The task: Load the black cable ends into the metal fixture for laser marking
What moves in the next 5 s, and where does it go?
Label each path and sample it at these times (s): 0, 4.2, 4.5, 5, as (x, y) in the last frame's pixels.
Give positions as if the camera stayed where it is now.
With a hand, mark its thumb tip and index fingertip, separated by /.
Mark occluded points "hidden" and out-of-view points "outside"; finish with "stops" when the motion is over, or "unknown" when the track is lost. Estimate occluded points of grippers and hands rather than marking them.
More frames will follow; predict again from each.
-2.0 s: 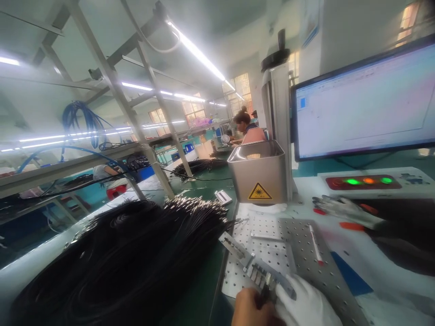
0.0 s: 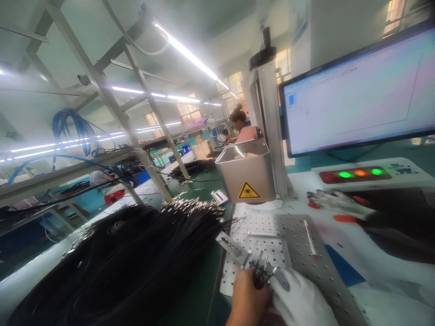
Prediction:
bunch of black cables with metal ends: (260, 273) (253, 271) (252, 273) (248, 275)
left hand: (263, 293)/(260, 288) (252, 289)/(252, 286) (252, 293)/(246, 289) (244, 288)/(244, 286)
right hand: (283, 292)/(274, 279) (279, 288)/(261, 276) stops

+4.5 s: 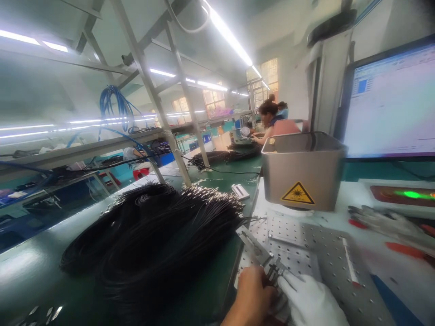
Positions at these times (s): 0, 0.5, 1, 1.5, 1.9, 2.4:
bunch of black cables with metal ends: (271, 276) (267, 277) (269, 275) (267, 274) (263, 284) (267, 281)
left hand: (269, 296)/(264, 291) (260, 288)/(262, 287) (262, 292)/(267, 288) (266, 292)/(263, 288) (255, 279)/(257, 272) (255, 284)/(260, 285)

